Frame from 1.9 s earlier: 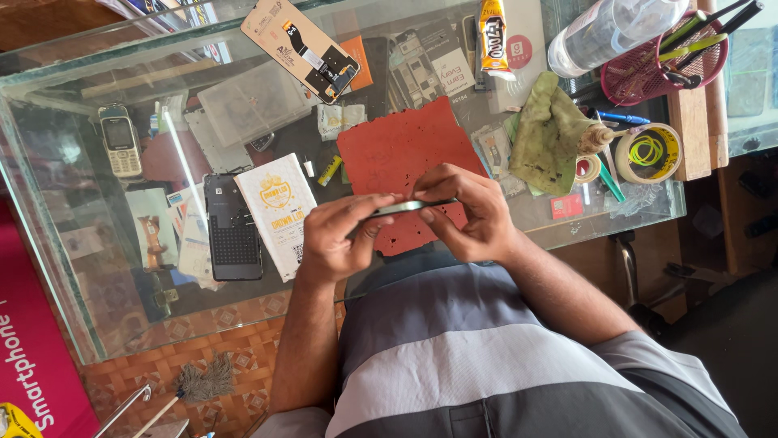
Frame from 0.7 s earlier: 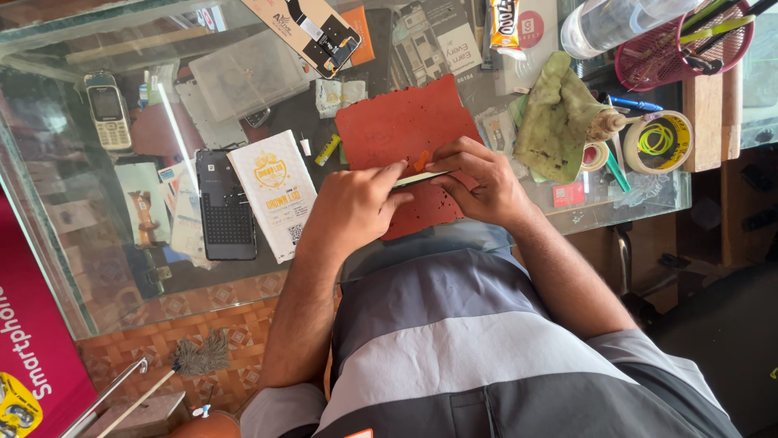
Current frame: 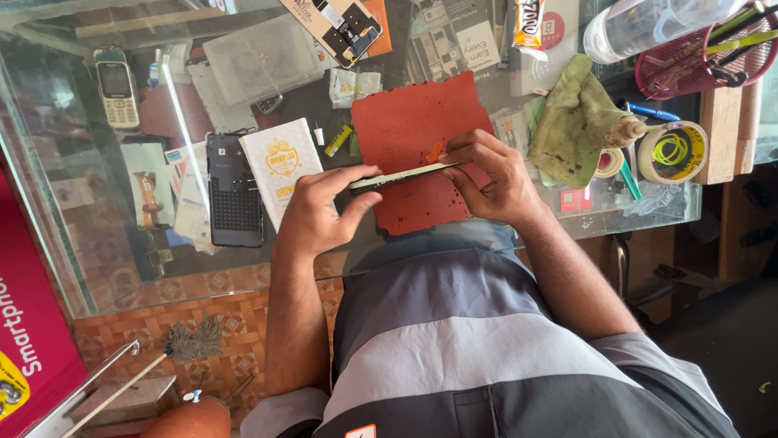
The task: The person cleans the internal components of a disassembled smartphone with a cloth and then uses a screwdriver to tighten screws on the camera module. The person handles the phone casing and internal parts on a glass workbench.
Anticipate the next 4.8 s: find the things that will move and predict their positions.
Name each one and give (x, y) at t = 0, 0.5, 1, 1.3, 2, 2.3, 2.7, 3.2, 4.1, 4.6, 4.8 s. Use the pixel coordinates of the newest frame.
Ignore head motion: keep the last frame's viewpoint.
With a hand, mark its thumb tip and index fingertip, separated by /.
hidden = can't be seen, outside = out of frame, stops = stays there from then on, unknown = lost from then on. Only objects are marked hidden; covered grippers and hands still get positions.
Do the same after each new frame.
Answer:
opened smartphone with pale green frame: (407, 174) (399, 177) (408, 175) (407, 179) (417, 187) (422, 186) (437, 186) (446, 194) (426, 175) (441, 180) (446, 196)
left hand: (378, 198)/(373, 169) (365, 192)/(371, 172) (394, 189)/(397, 169) (394, 185)/(395, 172) (383, 198)/(397, 176) (410, 201)/(413, 169) (413, 197)/(414, 175) (433, 219)/(424, 176) (411, 189)/(408, 174) (420, 198)/(417, 181) (417, 210)/(423, 189)
right hand: (450, 173)/(447, 159) (430, 177)/(429, 167) (428, 188)/(422, 170) (417, 181)/(414, 172) (420, 201)/(421, 177) (437, 185)/(442, 181) (469, 205)/(455, 166) (460, 196)/(467, 185) (447, 175)/(446, 164) (475, 177)/(478, 163) (486, 194)/(487, 179)

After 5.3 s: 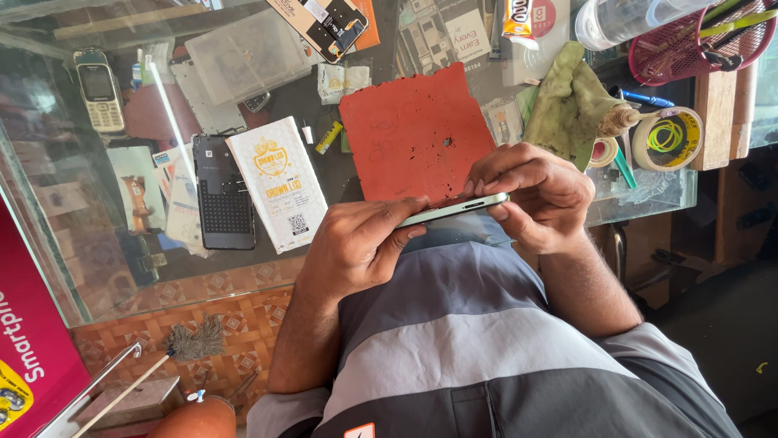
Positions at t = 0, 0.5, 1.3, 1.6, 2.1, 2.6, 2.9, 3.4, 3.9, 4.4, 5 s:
opened smartphone with pale green frame: (447, 211) (437, 195) (437, 209) (438, 193) (445, 183) (439, 188) (432, 181) (408, 172) (424, 145) (421, 146) (417, 148)
left hand: (425, 227)/(422, 203) (372, 214)/(370, 192) (372, 223)/(370, 203) (410, 243)/(407, 188) (426, 196)/(426, 179) (429, 207)/(425, 175) (429, 188)/(421, 169) (376, 182)/(378, 161) (411, 195)/(391, 138) (409, 186)/(395, 141) (412, 195)/(385, 140)
right hand: (491, 205)/(491, 192) (564, 170)/(525, 146) (507, 179)/(514, 156) (489, 181)/(491, 157) (457, 200)/(469, 144) (453, 191)/(462, 175) (442, 184)/(445, 161) (453, 178)/(437, 154) (446, 165)/(425, 140) (431, 175)/(428, 131) (429, 177)/(426, 133)

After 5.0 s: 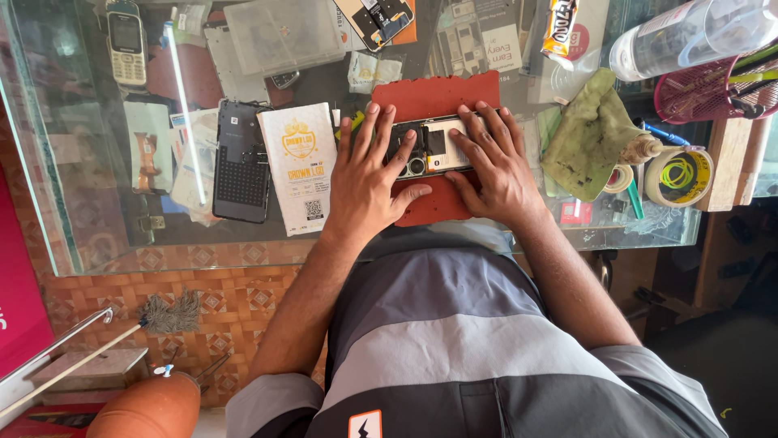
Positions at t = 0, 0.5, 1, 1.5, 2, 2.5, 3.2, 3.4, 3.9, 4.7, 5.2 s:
white Crown LCD packet: (301, 168) (302, 166) (304, 171) (307, 197) (282, 228) (280, 224) (355, 204) stops
blue precision screwdriver: (665, 135) (665, 135) (665, 135) (665, 135) (665, 135) (665, 135) (665, 135) (665, 135) (649, 121) (694, 120) (629, 153)
left hand: (431, 190)/(413, 131) (366, 169)/(314, 133) (342, 203)/(275, 164) (336, 212)/(288, 164) (323, 212)/(285, 197) (358, 178)/(352, 172) (366, 171)/(359, 176) (351, 178)/(347, 176) (412, 190)/(408, 185) (386, 183)/(392, 172) (389, 188)/(391, 177)
right hand: (449, 175)/(455, 132) (451, 174)/(454, 132) (450, 174)/(454, 134) (442, 187)/(452, 138) (438, 180)/(445, 133) (434, 183)/(448, 134) (464, 185)/(476, 147) (571, 202)/(561, 205) (656, 134)/(657, 115) (698, 141)/(700, 130) (769, 186)/(752, 180)

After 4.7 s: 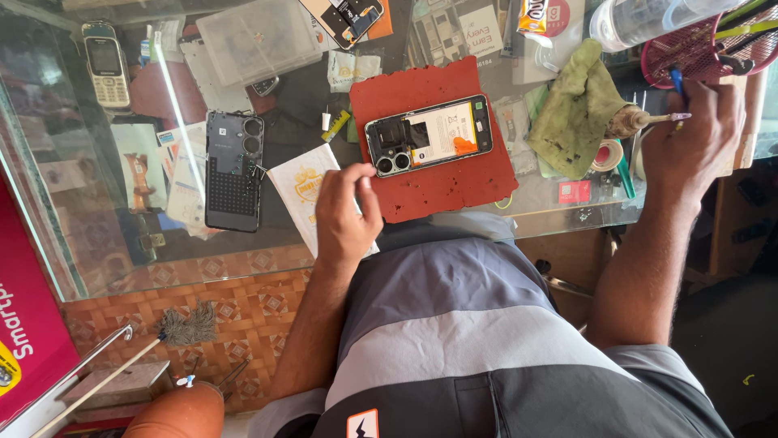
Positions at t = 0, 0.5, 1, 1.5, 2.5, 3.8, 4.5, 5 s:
blue precision screwdriver: (678, 85) (611, 126) (529, 175) (477, 189) (425, 172) (412, 160) (406, 157) (411, 165)
left hand: (364, 180)/(368, 168) (368, 184)/(368, 173) (417, 194)/(418, 192) (409, 200)/(381, 187) (405, 181)/(387, 159) (398, 189)/(392, 186) (406, 192)/(397, 187) (391, 190)/(383, 180)
right hand: (684, 107)/(685, 95) (762, 147)/(744, 143) (519, 182)/(583, 161) (464, 199)/(511, 187) (426, 178)/(440, 171) (401, 174)/(420, 157) (400, 174)/(416, 159) (408, 177)/(422, 158)

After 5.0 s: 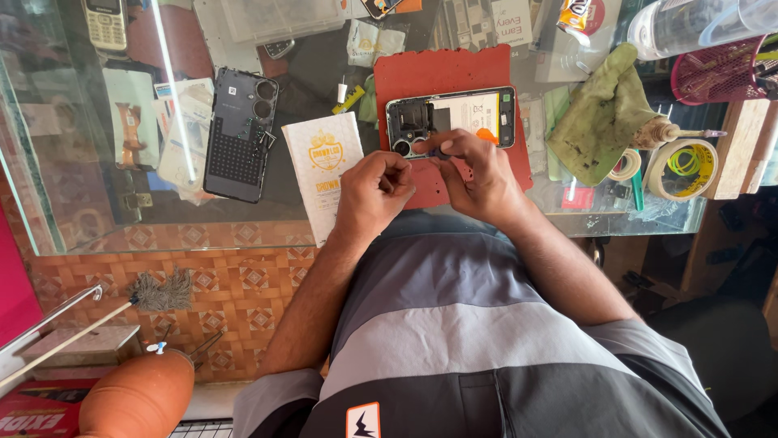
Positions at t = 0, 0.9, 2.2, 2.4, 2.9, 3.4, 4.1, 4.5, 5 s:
blue precision screwdriver: (440, 152) (436, 155) (444, 166) (437, 166) (404, 113) (436, 119) (438, 118) (441, 116) (454, 116)
left hand: (408, 178)/(402, 166) (404, 169)/(382, 151) (409, 172)/(380, 156) (408, 171)/(377, 157) (383, 133)/(367, 106) (388, 131)/(392, 121) (383, 138)/(390, 124) (387, 142)/(399, 125) (391, 154)/(405, 136)
right hand: (432, 165)/(454, 146) (431, 164)/(453, 150) (429, 177)/(474, 164) (426, 177)/(453, 160) (409, 120)/(421, 103) (433, 132)/(458, 110) (431, 130)/(456, 108) (435, 129)/(464, 107) (448, 129)/(478, 105)

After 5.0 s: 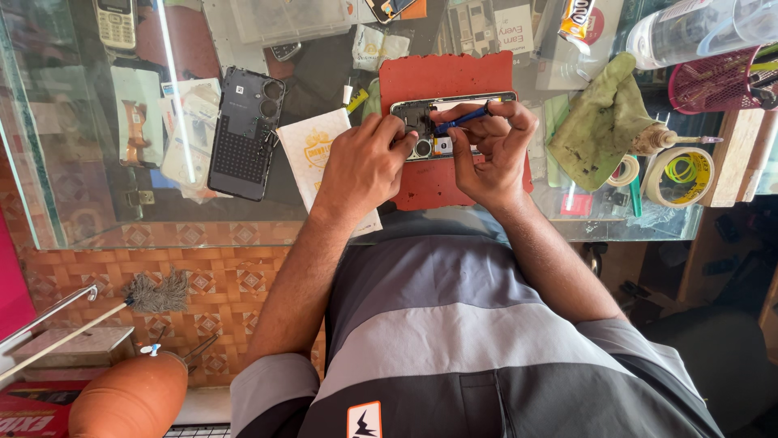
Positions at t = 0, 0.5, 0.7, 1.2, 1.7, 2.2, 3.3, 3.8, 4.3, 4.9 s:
blue precision screwdriver: (462, 118) (451, 122) (449, 122) (447, 122) (452, 119) (445, 121) (487, 100) (500, 113) (542, 110) (552, 112)
left hand: (397, 154)/(412, 137) (382, 146)/(392, 127) (382, 146)/(393, 128) (388, 147)/(399, 128) (392, 147)/(403, 129) (394, 146)/(403, 129) (412, 141)/(409, 137) (405, 136)/(402, 140) (416, 137)/(407, 122) (354, 140)/(351, 153)
right hand: (455, 131)/(487, 109) (443, 133)/(474, 114) (443, 133)/(472, 112) (439, 134)/(469, 114) (443, 130)/(474, 110) (439, 133)/(466, 113) (474, 110)/(523, 84) (498, 128)/(524, 83) (539, 117)/(544, 102) (445, 165)/(453, 90)

